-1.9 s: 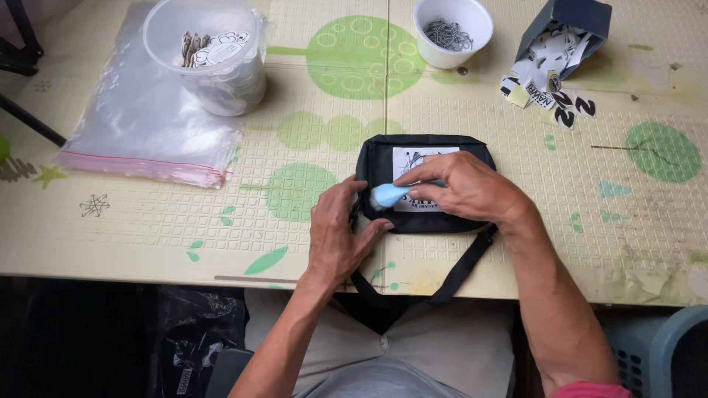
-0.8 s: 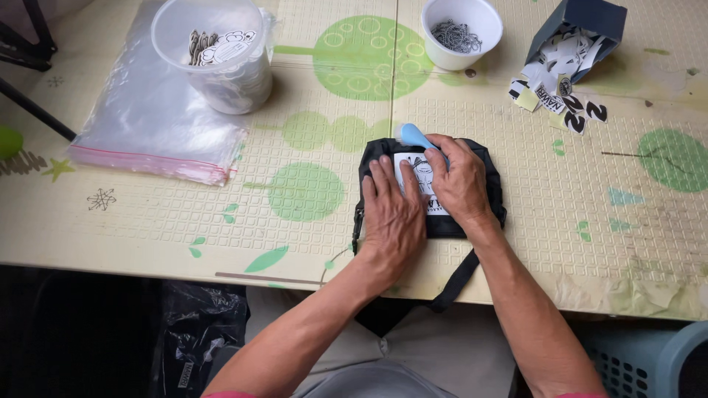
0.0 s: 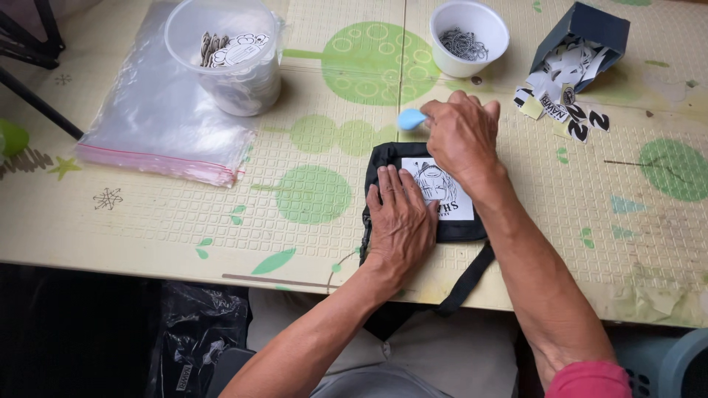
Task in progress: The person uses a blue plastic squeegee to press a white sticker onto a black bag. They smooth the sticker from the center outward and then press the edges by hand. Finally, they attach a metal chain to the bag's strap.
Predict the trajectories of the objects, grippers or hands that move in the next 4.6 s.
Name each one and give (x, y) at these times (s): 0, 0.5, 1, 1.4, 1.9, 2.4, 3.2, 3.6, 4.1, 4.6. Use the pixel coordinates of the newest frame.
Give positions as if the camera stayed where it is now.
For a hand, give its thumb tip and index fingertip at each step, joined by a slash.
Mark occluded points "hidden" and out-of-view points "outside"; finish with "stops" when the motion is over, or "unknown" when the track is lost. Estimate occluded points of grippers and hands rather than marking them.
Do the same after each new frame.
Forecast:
light blue plastic brush: (417, 118) (434, 126) (400, 136) (404, 163) (468, 158) (436, 153) (398, 184) (404, 180) (430, 170) (436, 197)
left hand: (438, 200)/(405, 172) (418, 178)/(389, 155) (378, 157)/(375, 152) (376, 151)/(378, 147) (370, 155)/(378, 147) (370, 148)/(376, 140) (373, 148)/(371, 139) stops
right hand: (429, 120)/(425, 116) (447, 136)/(441, 124) (409, 146)/(407, 135) (413, 174)/(407, 160) (477, 168)/(476, 158) (448, 165)/(441, 151) (418, 172)/(404, 176) (419, 170)/(405, 172) (443, 173)/(431, 172) (452, 194)/(438, 193)

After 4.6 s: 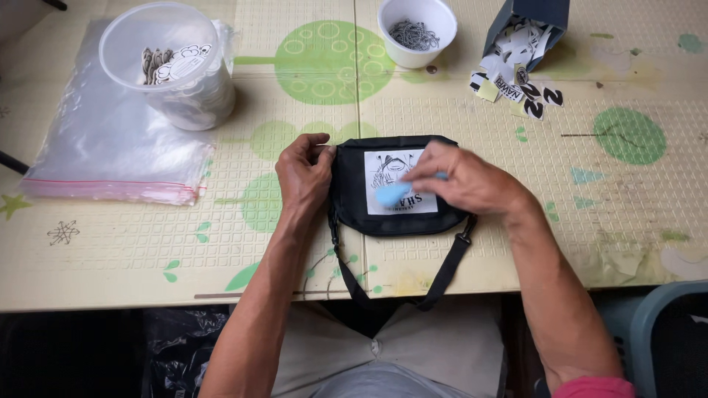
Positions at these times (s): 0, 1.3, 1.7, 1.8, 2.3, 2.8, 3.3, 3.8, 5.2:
light blue plastic brush: (399, 191) (434, 170) (455, 141) (459, 181) (452, 208) (489, 151) (459, 193) (467, 179) (434, 154)
left hand: (330, 150)/(328, 139) (419, 223)/(408, 156) (420, 214)/(409, 158) (420, 214)/(408, 157) (425, 225)/(409, 156) (424, 230)/(408, 157) (437, 205)/(410, 170) (437, 198)/(428, 158) (436, 200)/(412, 150)
right hand: (413, 186)/(401, 187) (450, 170)/(435, 165) (473, 146)/(463, 141) (479, 177)/(465, 178) (470, 201)/(453, 202) (501, 160)/(507, 157) (462, 199)/(474, 208) (465, 189)/(482, 170) (446, 159)/(438, 154)

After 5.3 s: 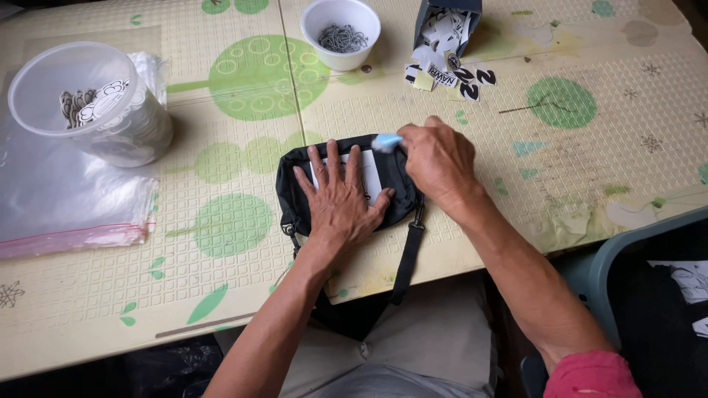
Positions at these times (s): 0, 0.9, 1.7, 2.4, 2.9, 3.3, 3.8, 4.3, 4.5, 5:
light blue plastic brush: (389, 142) (447, 170) (439, 134) (453, 131) (478, 139) (432, 175) (408, 175) (406, 168) (409, 163) (426, 166)
left hand: (388, 195)/(356, 150) (420, 210)/(408, 185) (395, 195)/(394, 190) (401, 201)/(394, 198) (413, 176)/(405, 176) (386, 171)/(393, 165) (376, 182)/(385, 161) (372, 179)/(380, 161) (374, 178)/(376, 154) (419, 191)/(394, 149)
right hand: (406, 145)/(399, 142) (445, 188)/(447, 186) (420, 160)/(431, 157) (476, 141)/(471, 142) (453, 184)/(484, 160) (437, 184)/(425, 159) (418, 172)/(410, 173) (410, 162)/(410, 168) (425, 158)/(416, 163) (413, 180)/(440, 153)

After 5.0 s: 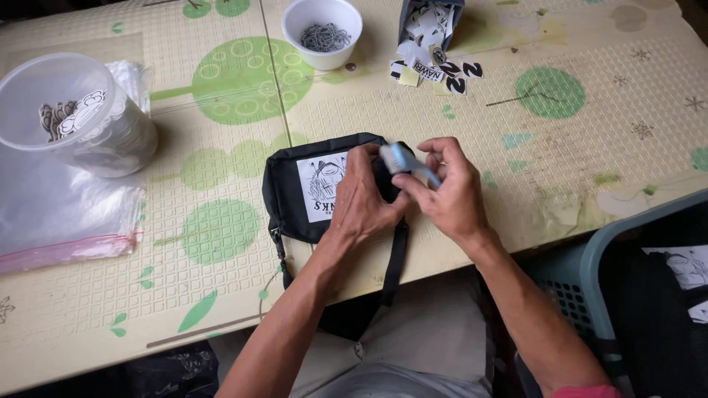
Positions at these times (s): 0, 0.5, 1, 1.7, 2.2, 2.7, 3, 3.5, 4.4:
light blue plastic brush: (409, 164) (424, 153) (387, 174) (396, 158) (407, 182) (412, 184) (400, 260) (422, 190) (407, 206)
left hand: (404, 189)/(377, 149) (368, 178)/(365, 165) (352, 169)/(347, 158) (357, 170)/(350, 158) (378, 178)/(382, 169) (372, 189)/(402, 176) (373, 190)/(402, 176) (411, 234)/(397, 228) (383, 224)/(381, 227)
right hand: (397, 179)/(423, 150) (417, 159)/(429, 142) (398, 176)/(387, 165) (408, 163)/(401, 151) (420, 185)/(408, 174) (421, 189)/(411, 176) (410, 253)/(393, 249) (429, 198)/(423, 181) (422, 210)/(408, 201)

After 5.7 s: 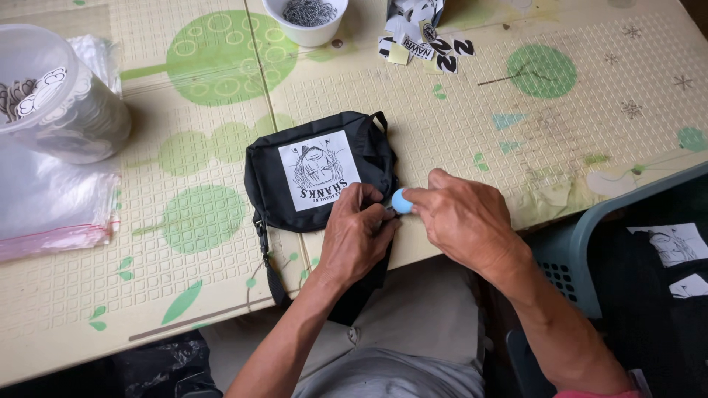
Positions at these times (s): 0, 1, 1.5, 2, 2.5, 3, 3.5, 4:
light blue plastic brush: (405, 201) (403, 217) (402, 216) (413, 195) (425, 188) (430, 182) (409, 180) (422, 211)
left hand: (393, 222)/(388, 220) (396, 232)/(375, 198) (403, 238)/(376, 199) (404, 237)/(377, 197) (404, 216)/(390, 206) (408, 215)/(403, 177) (410, 215)/(401, 169) (410, 224)/(402, 174)
right hand: (411, 204)/(406, 204) (412, 220)/(413, 223) (417, 220)/(410, 224) (431, 208)/(419, 202) (436, 200)/(429, 184) (439, 198)/(435, 177) (425, 189)/(415, 188) (439, 211)/(440, 221)

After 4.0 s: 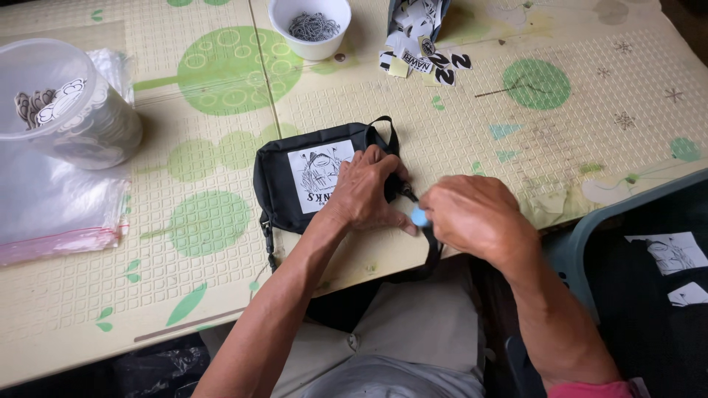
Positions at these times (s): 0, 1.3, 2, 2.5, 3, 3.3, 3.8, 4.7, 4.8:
light blue plastic brush: (421, 217) (441, 164) (396, 190) (398, 176) (383, 197) (380, 190) (366, 197) (364, 188) (366, 196)
left hand: (409, 230)/(402, 181) (375, 190)/(373, 182) (359, 187)/(361, 182) (356, 190)/(361, 175) (353, 186)/(361, 178) (352, 185)/(366, 178) (347, 194)/(365, 174) stops
right hand: (438, 216)/(439, 227) (452, 172)/(445, 158) (399, 198)/(393, 180) (405, 184)/(403, 164) (393, 209)/(388, 189) (390, 200)/(386, 181) (375, 211)/(365, 192) (377, 198)/(365, 176) (379, 205)/(367, 185)

